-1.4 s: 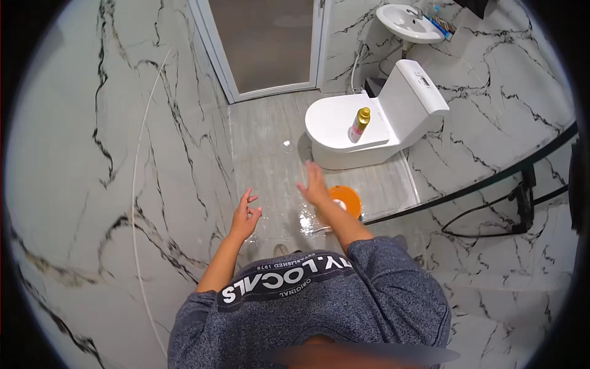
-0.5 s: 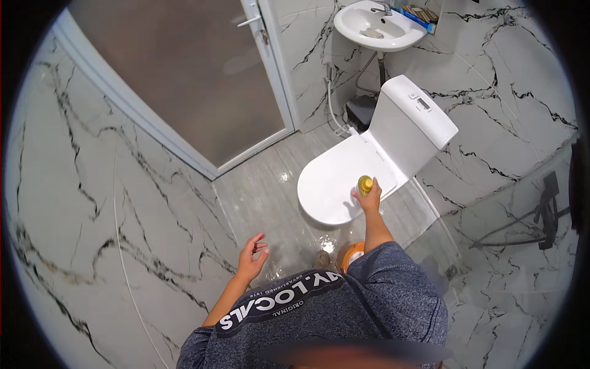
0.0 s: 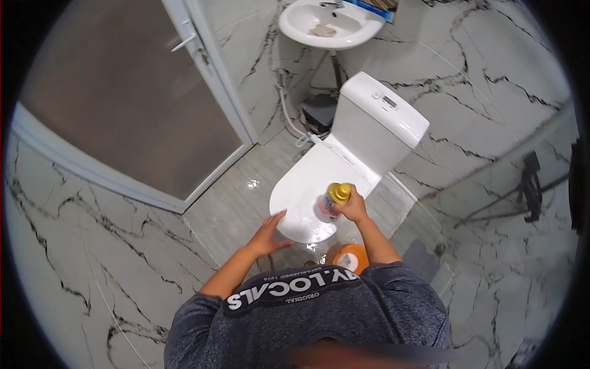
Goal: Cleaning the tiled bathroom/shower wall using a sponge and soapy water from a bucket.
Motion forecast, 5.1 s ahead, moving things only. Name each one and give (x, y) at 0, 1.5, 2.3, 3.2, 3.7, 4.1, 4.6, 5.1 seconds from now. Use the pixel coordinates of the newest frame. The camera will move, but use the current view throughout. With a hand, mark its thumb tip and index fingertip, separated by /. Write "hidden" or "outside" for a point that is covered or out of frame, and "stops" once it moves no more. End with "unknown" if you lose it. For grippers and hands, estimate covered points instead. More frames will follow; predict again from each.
gold and pink detergent bottle: (334, 200) (373, 251) (395, 251) (407, 249) (403, 266) (385, 246) (358, 219) (341, 198)
yellow bottle cap: (343, 191) (380, 298) (394, 313) (402, 313) (406, 313) (397, 304) (377, 229) (356, 196)
left hand: (291, 243)/(285, 211) (357, 245)/(389, 239) (382, 251)/(413, 257) (393, 242)/(420, 257) (385, 255)/(417, 253) (366, 249)/(393, 230) (345, 231)/(365, 207) (330, 211)/(350, 191)
right hand: (335, 205)/(345, 185) (367, 292)/(392, 286) (379, 298)/(402, 295) (386, 295)/(408, 292) (392, 300)/(410, 295) (394, 304)/(403, 295) (378, 240)/(377, 222) (345, 209)/(358, 206)

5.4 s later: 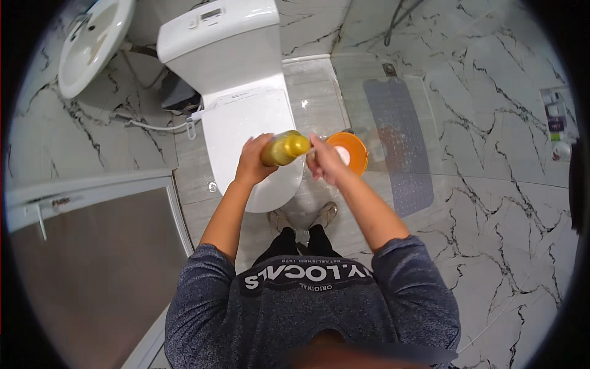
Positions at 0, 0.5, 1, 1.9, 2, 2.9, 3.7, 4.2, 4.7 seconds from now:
gold and pink detergent bottle: (279, 150) (260, 139) (268, 145) stops
yellow bottle cap: (298, 145) (259, 133) (265, 143) stops
orange plastic bucket: (345, 155) (345, 155) (346, 157) (400, 223) (407, 235) (470, 252) (505, 188) (499, 140) (500, 104)
green scouring sponge: (336, 157) (336, 157) (336, 157) (336, 157) (363, 188) (416, 203) (438, 161) (429, 127) (435, 92)
left hand: (275, 163)/(272, 135) (266, 151)/(253, 141) (271, 185)/(259, 176) (363, 225)/(370, 215) (373, 236)/(382, 223) (458, 246)/(465, 231) (494, 188)/(496, 174) (491, 147)/(490, 132) (497, 113)/(493, 98)
right hand: (314, 135)/(305, 150) (341, 184)/(341, 188) (347, 170)/(347, 170) (427, 221)/(434, 213) (394, 225)/(406, 217) (455, 236)/(456, 232) (481, 181)/(480, 178) (482, 144)/(478, 141) (489, 103)/(487, 100)

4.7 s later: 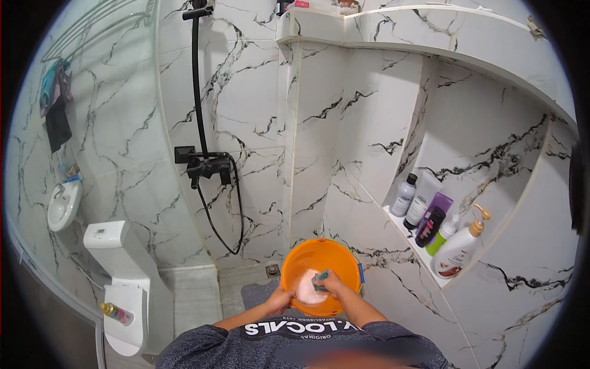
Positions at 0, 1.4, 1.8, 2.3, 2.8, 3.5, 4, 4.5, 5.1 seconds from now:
orange plastic bucket: (320, 277) (294, 223) stops
green scouring sponge: (320, 280) (418, 90) (378, 89) (365, 101) (366, 119) (411, 108) (370, 146) (366, 174) (392, 161)
left hand: (296, 294)/(295, 277) (270, 235)/(274, 230) (269, 235)/(273, 228) (270, 238)/(274, 233) (268, 234)/(273, 231) (272, 234)/(278, 230) (268, 237)/(273, 233) (267, 235)/(272, 232) (271, 232)/(276, 228)
right hand: (320, 280)/(320, 276) (410, 100)/(415, 86) (372, 100)/(375, 91) (359, 113)/(361, 105) (355, 133)/(363, 116) (406, 119)/(407, 104) (369, 156)/(369, 143) (367, 183)/(367, 170) (388, 174)/(390, 158)

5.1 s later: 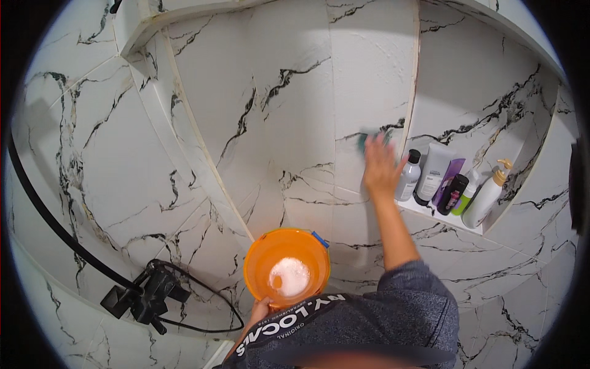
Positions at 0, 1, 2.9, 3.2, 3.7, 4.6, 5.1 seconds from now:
orange plastic bucket: (287, 268) (272, 279) (242, 291) (242, 290) (243, 292) (249, 288) (264, 279)
green scouring sponge: (373, 143) (246, 140) (223, 93) (210, 97) (223, 125) (221, 136) (282, 174)
left hand: (273, 298)/(271, 287) (267, 314)/(258, 302) (252, 324)/(242, 315) (251, 324)/(241, 315) (252, 326)/(241, 317) (256, 322)/(248, 314) (264, 313)/(258, 306)
right hand: (375, 160)/(370, 140) (252, 153)/(249, 131) (219, 101)/(221, 80) (213, 117)/(207, 96) (222, 146)/(213, 129) (230, 143)/(222, 127) (289, 178)/(283, 166)

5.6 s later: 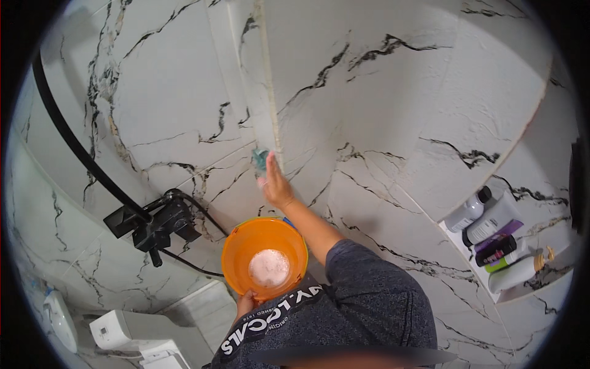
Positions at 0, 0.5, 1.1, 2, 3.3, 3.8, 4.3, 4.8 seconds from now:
orange plastic bucket: (265, 259) (256, 255) (265, 255) (303, 255) (328, 244) (344, 251) (307, 248) (278, 257)
green scouring sponge: (262, 161) (273, 159) (333, 140) (392, 184) (477, 298) (330, 244) (299, 229) (286, 173)
left hand: (256, 291)/(251, 279) (252, 290)/(249, 280) (256, 289)/(253, 277) (282, 280)/(285, 271) (297, 264)/(302, 257) (310, 272)/(314, 258) (284, 276)/(283, 262) (265, 288)/(262, 275)
right hand: (259, 183)/(264, 161) (280, 173)/(274, 160) (316, 150)/(332, 143) (396, 200)/(394, 184) (464, 292)/(473, 293) (334, 251)/(336, 246) (303, 237)/(303, 232) (284, 182)/(296, 163)

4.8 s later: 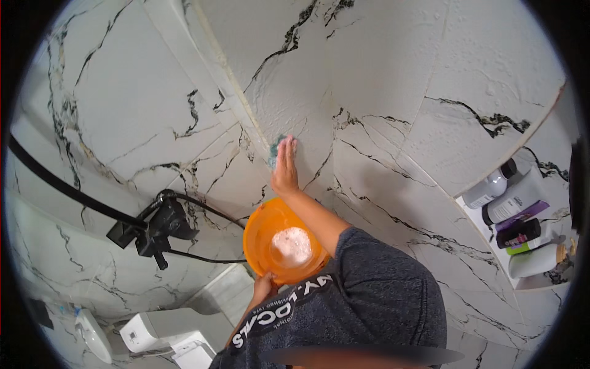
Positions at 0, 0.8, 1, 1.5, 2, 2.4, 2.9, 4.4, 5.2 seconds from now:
orange plastic bucket: (285, 241) (275, 263) (275, 263) (283, 262) (292, 257) (297, 249) (294, 251) (294, 255) (298, 254)
green scouring sponge: (279, 151) (316, 181) (304, 152) (315, 163) (309, 179) (302, 176) (312, 188) (322, 202) hidden
left hand: (275, 275)/(271, 260) (268, 296)/(264, 285) (270, 295)/(267, 284) (276, 289)/(273, 280) (280, 275)/(279, 268) (280, 262)/(279, 254) stops
right hand: (280, 161)/(289, 140) (300, 181)/(314, 178) (294, 166)/(312, 152) (304, 176)/(318, 163) (303, 189)/(319, 179) (293, 192)/(300, 177) (302, 202)/(310, 190) (318, 208)/(327, 203) (326, 207)/(328, 208)

